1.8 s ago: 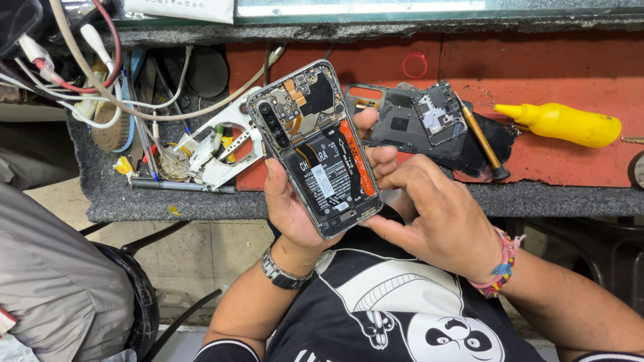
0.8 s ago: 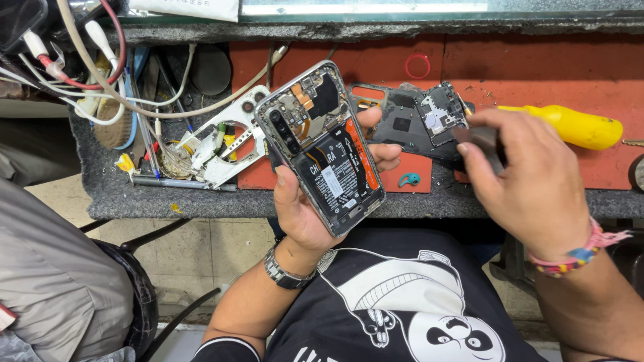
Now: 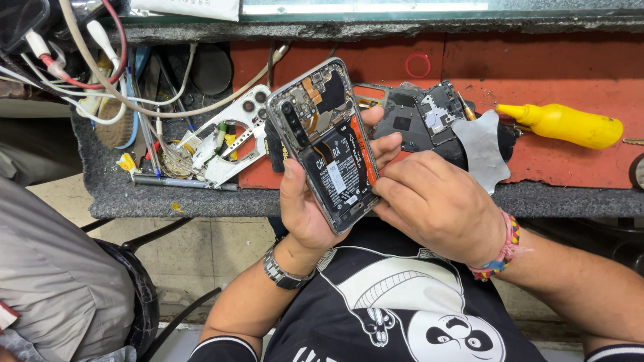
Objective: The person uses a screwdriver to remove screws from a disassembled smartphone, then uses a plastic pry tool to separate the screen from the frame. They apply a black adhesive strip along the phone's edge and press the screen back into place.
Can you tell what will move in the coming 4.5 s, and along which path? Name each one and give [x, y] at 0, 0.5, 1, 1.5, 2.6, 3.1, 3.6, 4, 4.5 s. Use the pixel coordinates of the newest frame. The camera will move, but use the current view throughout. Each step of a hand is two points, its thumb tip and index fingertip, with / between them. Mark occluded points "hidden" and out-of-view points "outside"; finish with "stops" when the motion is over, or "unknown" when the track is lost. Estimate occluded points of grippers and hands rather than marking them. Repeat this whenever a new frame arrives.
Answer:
disassembled smartphone: [322, 146] [341, 150] [343, 152] [333, 151] [323, 150] [319, 150] [326, 155] [317, 151] [327, 160]
left hand: [282, 159]/[352, 108] [303, 154]/[372, 112] [301, 150]/[383, 133] [293, 156]/[368, 129] [273, 143]/[352, 115] [269, 144]/[343, 111] [273, 137]/[351, 109] [267, 145]/[352, 116] [288, 169]/[369, 127]
right hand: [381, 207]/[378, 185] [379, 226]/[391, 202] [376, 230]/[391, 202] [373, 232]/[378, 203] [388, 228]/[381, 215] [385, 227]/[371, 210] [384, 230]/[366, 221] [382, 230]/[359, 212] [392, 245]/[369, 217]

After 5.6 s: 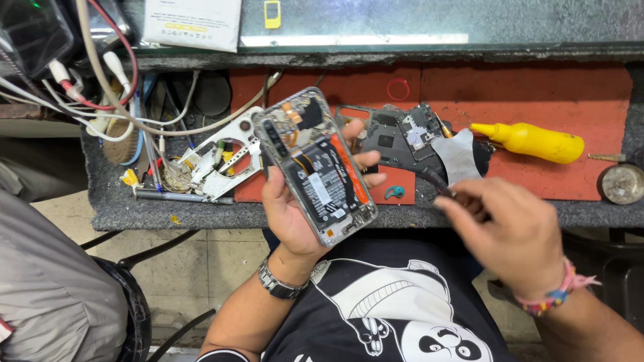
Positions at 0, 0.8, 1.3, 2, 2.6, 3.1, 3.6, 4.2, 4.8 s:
disassembled smartphone: [315, 166] [353, 168] [352, 166] [349, 164] [353, 172] [339, 162] [341, 162] [328, 166] [359, 164]
small black phone speaker module: [436, 183] hidden hidden hidden [435, 168] stops
left hand: [268, 164]/[329, 118] [319, 166]/[357, 162] [329, 172]/[369, 153] [318, 159]/[370, 140] [319, 170]/[385, 142] [300, 150]/[370, 131] [333, 180]/[346, 123] [288, 176]/[340, 119] [348, 189]/[333, 115]
right hand: [440, 205]/[454, 189] [355, 189]/[355, 153] [356, 185]/[359, 158] [373, 206]/[362, 192] [375, 219]/[376, 213] [402, 261]/[408, 254] [376, 234]/[396, 206] [358, 250]/[381, 208] [390, 210]/[402, 189]

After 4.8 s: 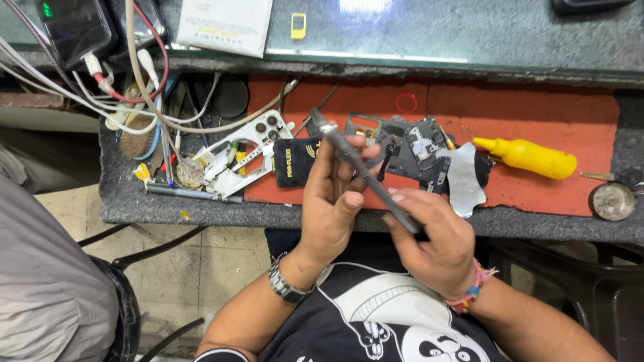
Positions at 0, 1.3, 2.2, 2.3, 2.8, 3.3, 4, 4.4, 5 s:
disassembled smartphone: [364, 172] [375, 261] [251, 191] [239, 191] [313, 227] [343, 244] [344, 248] [355, 247] [372, 259]
black HD+ screen protector sheet: [300, 162] [300, 162] [300, 162] [300, 162] [300, 162] [320, 159] [313, 111] [465, 107] [528, 325]
left hand: [355, 194]/[342, 125] [384, 231]/[434, 236] [227, 173]/[253, 138] [210, 171]/[238, 138] [283, 234]/[346, 182] [314, 253]/[377, 201] [303, 241]/[385, 208] [322, 231]/[393, 210] [371, 244]/[412, 210]
right hand: [392, 219]/[405, 199] [436, 248]/[417, 234] [467, 204]/[471, 186] [440, 211]/[442, 195] [340, 173]/[314, 130] [327, 151]/[324, 137] [342, 109]/[336, 98] [457, 161]/[443, 119] [493, 309]/[461, 285]

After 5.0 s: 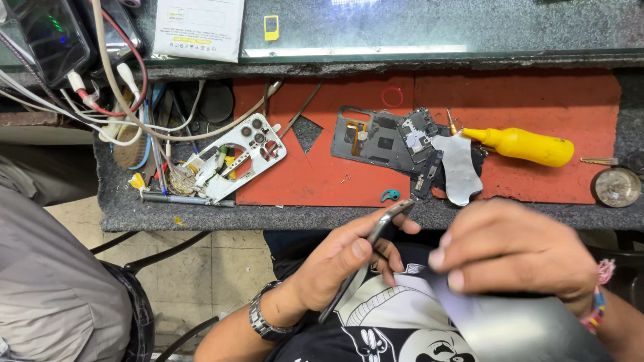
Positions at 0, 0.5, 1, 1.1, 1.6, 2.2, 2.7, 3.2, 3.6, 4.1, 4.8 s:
disassembled smartphone: [366, 256] [373, 263] [375, 264] [375, 265] [375, 266] [375, 262] [378, 262] [377, 262] [379, 262] stops
black HD+ screen protector sheet: [508, 324] [471, 313] [471, 313] [471, 314] [463, 311] [472, 307] [482, 307] [479, 306] [479, 306] [479, 304] [465, 307]
left hand: [361, 242]/[407, 205] [376, 251]/[413, 209] [378, 253]/[413, 212] [379, 253]/[414, 211] [393, 242]/[417, 214] [387, 224]/[421, 207] [399, 237]/[425, 212] [398, 235]/[425, 212] [398, 239]/[423, 213] [399, 236]/[425, 214] [404, 243]/[420, 213]
right hand: [485, 305]/[454, 280] [450, 266]/[443, 252] [452, 267]/[444, 252] [452, 267]/[444, 252] [448, 253]/[428, 232] [457, 247]/[433, 223] [466, 240]/[445, 222] [462, 238]/[443, 220] [463, 240]/[443, 222] [461, 243]/[442, 223] [460, 246]/[439, 223]

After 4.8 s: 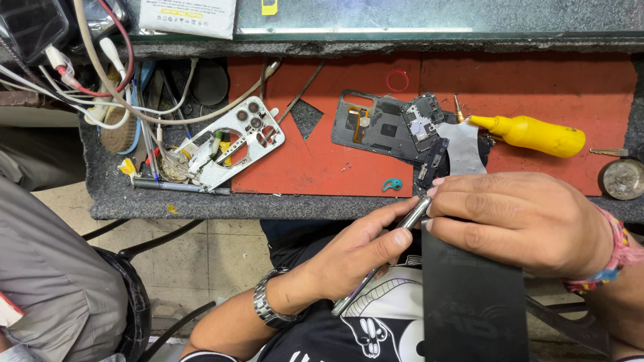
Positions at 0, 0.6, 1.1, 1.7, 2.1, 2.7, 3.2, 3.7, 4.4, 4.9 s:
disassembled smartphone: [382, 254] [383, 254] [370, 243] [365, 251] [364, 252] [372, 258] [371, 261] [341, 216] [338, 196] [371, 257]
black HD+ screen protector sheet: [474, 305] [466, 305] [557, 257] [536, 297] [494, 302] [476, 308] [473, 310] [529, 147] [466, 185] [550, 237]
left hand: [405, 234]/[421, 202] [400, 226]/[421, 203] [377, 219]/[418, 202] [343, 239]/[423, 216] [344, 246]/[426, 213] [358, 267]/[423, 217] [361, 267]/[421, 225] [296, 197]/[371, 151] [256, 175]/[350, 130] [359, 184]/[428, 232]
right hand: [463, 238]/[443, 214] [454, 232]/[435, 211] [444, 202]/[440, 189] [438, 230]/[442, 215] [450, 241]/[436, 221] [435, 255]/[428, 228] [433, 260]/[426, 233] [437, 203]/[431, 196] [396, 242]/[396, 230] [453, 240]/[450, 228]

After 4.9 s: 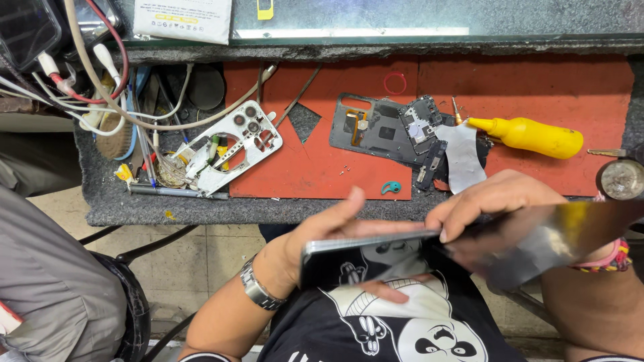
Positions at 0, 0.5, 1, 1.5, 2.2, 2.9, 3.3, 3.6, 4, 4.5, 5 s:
disassembled smartphone: [370, 259] [376, 259] [374, 264] [375, 269] [376, 271] [382, 277] [381, 281] [379, 282] stops
black HD+ screen protector sheet: [548, 238] [504, 315] [459, 325] [455, 326] [449, 330] [434, 340] [431, 344] [430, 344] [430, 344] [432, 345] [447, 338]
left hand: [357, 187]/[426, 234] [392, 227]/[435, 230] [392, 228]/[433, 223] [393, 232]/[430, 224] [395, 229]/[428, 223] [399, 236]/[432, 227] [399, 244]/[426, 235] [408, 250]/[435, 257] [401, 246]/[431, 249] [408, 245]/[435, 246] [401, 241]/[433, 231]
right hand: [452, 242]/[448, 229] [480, 268]/[458, 246] [441, 272]/[425, 255] [437, 271]/[424, 255] [430, 275]/[415, 258] [415, 296]/[401, 284] [409, 304]/[403, 293] [414, 304]/[402, 292] [410, 303]/[397, 292] [418, 308]/[404, 293] [423, 292]/[413, 282]

